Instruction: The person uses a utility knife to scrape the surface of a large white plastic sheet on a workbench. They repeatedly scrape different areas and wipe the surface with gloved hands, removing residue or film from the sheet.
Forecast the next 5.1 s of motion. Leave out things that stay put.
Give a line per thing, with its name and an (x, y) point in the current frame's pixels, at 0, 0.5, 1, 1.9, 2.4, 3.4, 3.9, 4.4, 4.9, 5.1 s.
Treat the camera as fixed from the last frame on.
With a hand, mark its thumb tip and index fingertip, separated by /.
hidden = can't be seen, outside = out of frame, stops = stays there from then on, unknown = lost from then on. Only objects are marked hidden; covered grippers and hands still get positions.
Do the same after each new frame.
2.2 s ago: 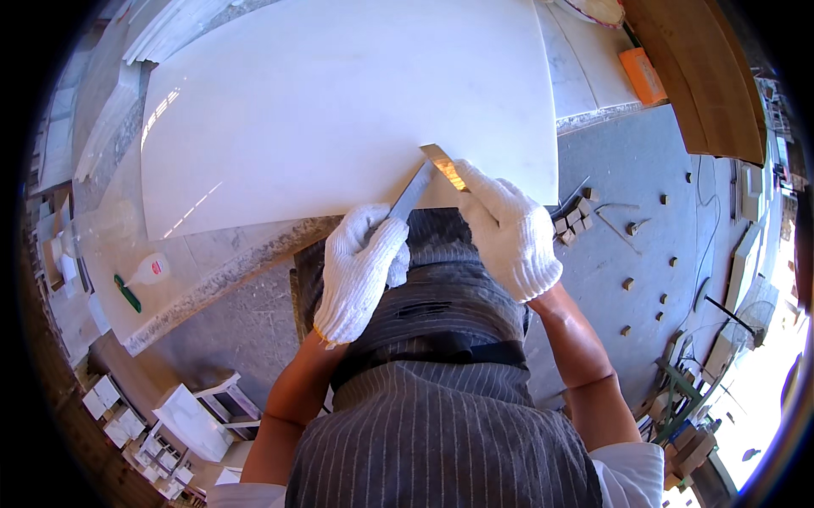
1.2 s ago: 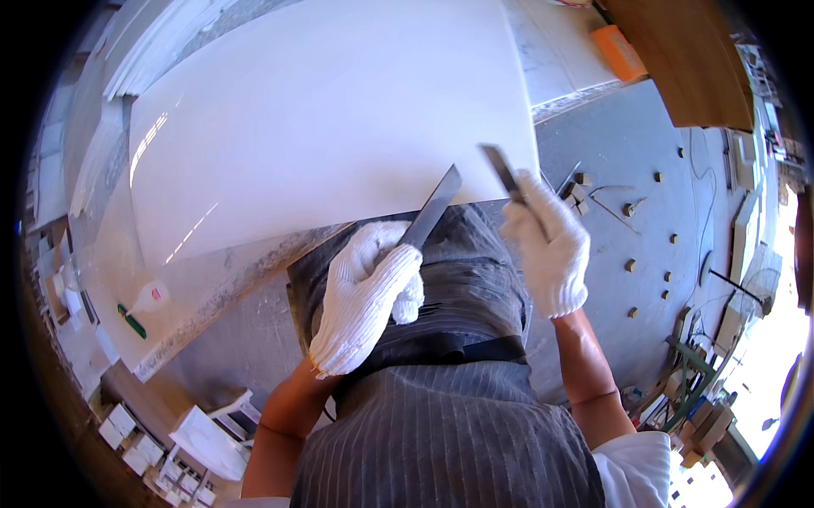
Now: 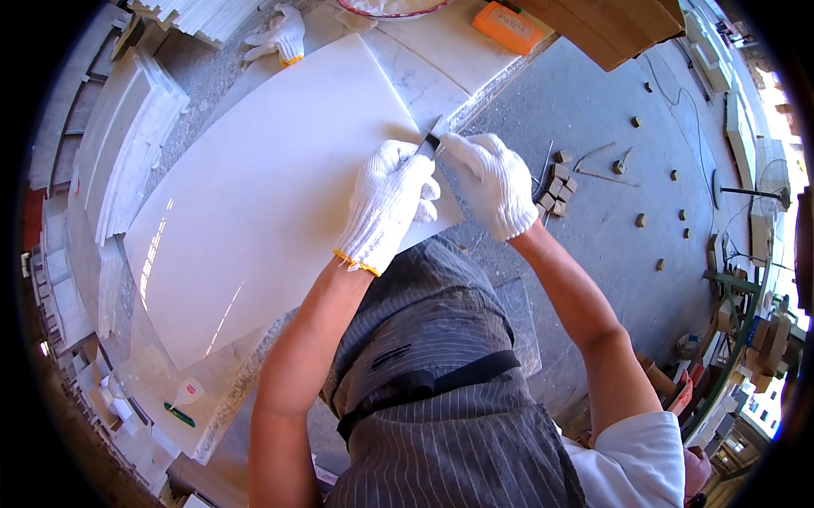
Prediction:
long steel knife blade: (430, 140) (427, 138) (438, 123) (424, 124) (396, 143) (343, 181) (364, 181) (532, 152) (569, 147) (521, 167)
steel scraper blade: (439, 144) (436, 146) (475, 126) (445, 149) (476, 102) outside stops
left hand: (428, 159)/(427, 162) (427, 160)/(427, 161) (408, 150)/(415, 131) (408, 167)/(421, 142) (416, 163)/(412, 134) (328, 224)/(316, 205) (342, 228)/(341, 204) (355, 172)/(344, 137) (395, 168)/(392, 126) (414, 151)/(408, 95)
right hand: (462, 156)/(451, 133) (458, 155)/(448, 136) (480, 145)/(476, 123) (469, 151)/(457, 132) (494, 129)/(493, 112) outside (410, 223)/(400, 183) (520, 174)/(485, 155) (541, 200)/(523, 184) (473, 225)/(467, 213)

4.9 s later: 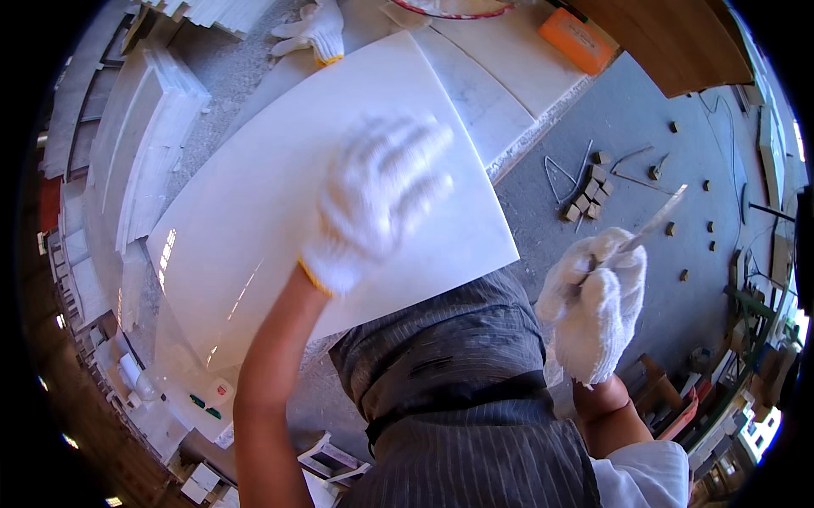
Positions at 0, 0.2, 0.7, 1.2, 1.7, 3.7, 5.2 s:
large white glossy sheet: (318, 197) (318, 197) (318, 197) (318, 197) (318, 197) (309, 208) (367, 217)
long steel knife blade: (646, 229) (600, 251) (623, 241) (603, 221) (555, 236) (513, 190) (601, 217)
left hand: (455, 207)/(452, 154) (470, 176)/(466, 110) (462, 217)/(465, 161) (395, 190)/(374, 130) (438, 235)/(421, 167) (355, 319)/(386, 307) (212, 211)/(185, 196)
right hand: (610, 283)/(592, 253) (544, 311)/(533, 281) (565, 284)/(549, 257) (533, 272)/(527, 248) (488, 298)/(488, 264) (506, 215)/(497, 218) (589, 235)/(576, 239)

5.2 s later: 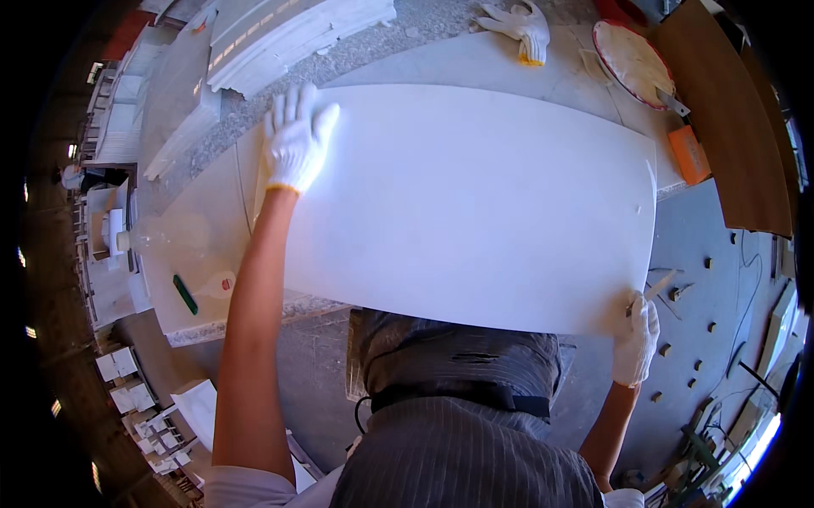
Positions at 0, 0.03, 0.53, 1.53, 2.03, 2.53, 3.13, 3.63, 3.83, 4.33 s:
large white glossy sheet: (464, 203) (466, 203) (461, 195) (448, 190) stops
long steel knife blade: (654, 288) (656, 288) (662, 267) (560, 261) (373, 382) (372, 367) (360, 340) (583, 136) (653, 94) (634, 89)
small white glue bottle with red label: (221, 284) (221, 284) (221, 284) (221, 284) (221, 284) (221, 283) (207, 282) (290, 190) (297, 188) (298, 187)
left hand: (340, 114)/(316, 86) (342, 122)/(318, 91) (501, 299)/(510, 242) (350, 336)/(347, 330) (271, 325)/(243, 324) (242, 279)/(220, 281) (224, 279)/(223, 271) (316, 197)/(306, 184) (315, 196)/(304, 186) (314, 195)/(313, 189)
right hand: (640, 298)/(627, 299) (640, 298)/(626, 298) (649, 275)/(637, 279) (550, 285)/(546, 266) (399, 378)/(383, 368) (401, 372)/(386, 359) (407, 339)/(375, 325) (610, 163)/(605, 143) (674, 118)/(673, 105) (648, 100)/(647, 93)

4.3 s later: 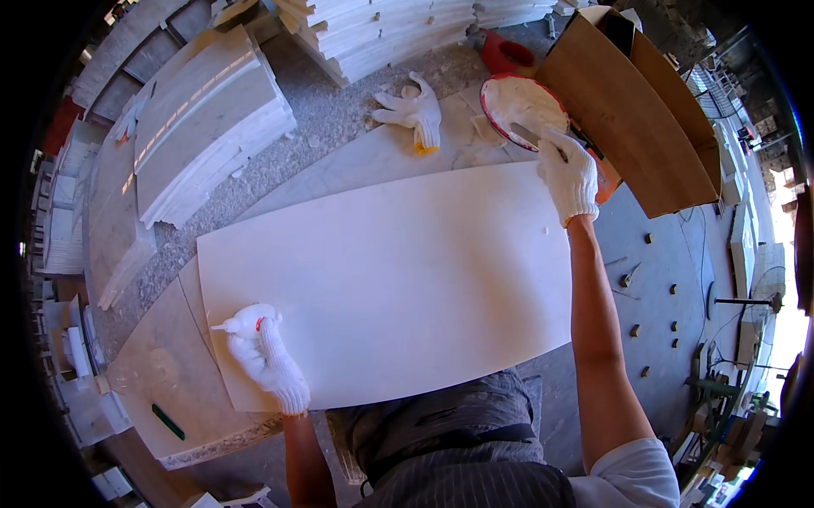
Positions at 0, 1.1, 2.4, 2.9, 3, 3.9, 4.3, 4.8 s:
long steel knife blade: (530, 137) (440, 186) (373, 234) (344, 219) (341, 221) (329, 214) (340, 227) (347, 232)
small white glue bottle with red label: (249, 321) (241, 300) (239, 284) (232, 269) stops
left hand: (264, 321)/(261, 315) (269, 294)/(248, 288) (263, 279)/(245, 273) (254, 263)/(237, 256) stops
right hand: (545, 144)/(544, 136) (465, 188)/(461, 180) (380, 269)/(366, 262) (363, 228)/(353, 205) (358, 230)/(349, 212) (351, 230)/(334, 209) (365, 242)/(351, 222) (371, 252)/(356, 228)

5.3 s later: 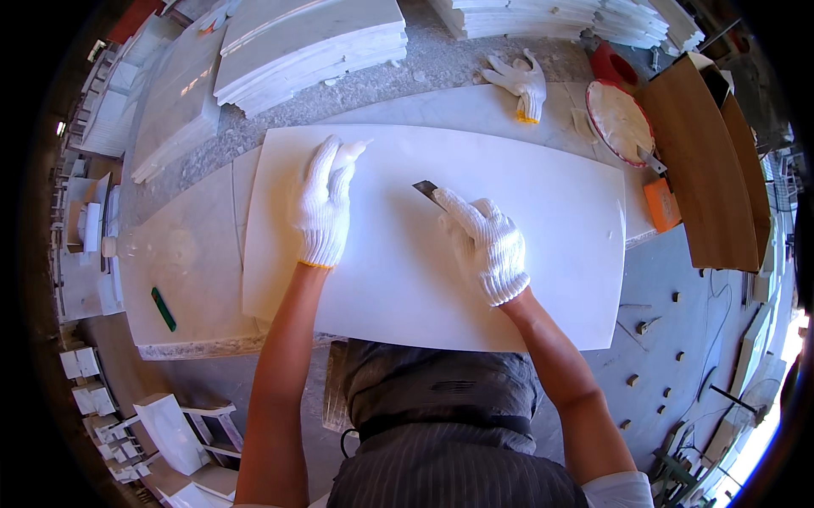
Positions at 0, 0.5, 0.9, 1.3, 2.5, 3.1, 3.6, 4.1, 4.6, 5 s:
long steel knife blade: (431, 193) (434, 201) (434, 201) (433, 200) (433, 200) (434, 201) (440, 200) (440, 210) (440, 211) (523, 179)
small white glue bottle with red label: (341, 156) (350, 150) (351, 150) (352, 150) (353, 150) (353, 151) (342, 143) (263, 172) (329, 117) (269, 189)
left hand: (346, 167)/(334, 141) (348, 161)/(352, 132) (343, 162)/(355, 131) (344, 160)/(357, 131) (345, 160)/(359, 133) (344, 162)/(360, 134) (338, 155)/(333, 129) (286, 176)/(263, 164) (343, 119)/(333, 113) (281, 195)/(273, 184)
right hand: (450, 221)/(445, 192) (450, 229)/(448, 199) (449, 230)/(448, 199) (449, 230)/(448, 197) (448, 230)/(449, 197) (449, 228)/(448, 199) (452, 226)/(455, 197) (449, 234)/(452, 202) (450, 235)/(453, 204) (533, 205)/(536, 179)

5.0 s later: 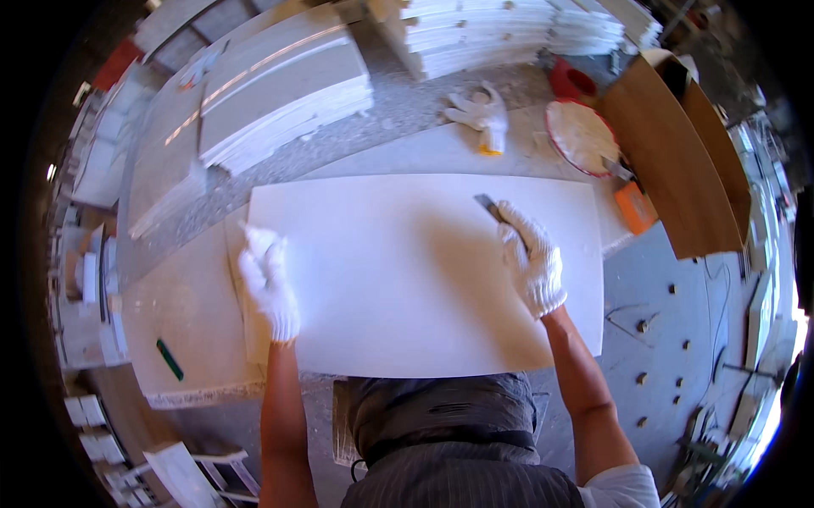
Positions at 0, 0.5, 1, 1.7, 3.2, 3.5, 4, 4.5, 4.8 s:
long steel knife blade: (492, 210) (576, 155) (576, 156) (428, 207) (352, 200) (348, 200) (352, 209) (347, 197) (351, 206)
small white glue bottle with red label: (261, 243) (263, 245) (262, 245) (259, 227) (265, 226) stops
left hand: (273, 248)/(264, 238) (272, 250)/(261, 237) (272, 249)/(262, 237) (272, 234)/(261, 225) (276, 233)/(268, 228) stops
right hand: (504, 233)/(504, 208) (582, 164)/(580, 152) (582, 164)/(579, 150) (439, 217)/(436, 197) (361, 211)/(358, 195) (365, 216)/(358, 201) (359, 222)/(356, 205) (357, 213)/(352, 192) (360, 227)/(354, 205)

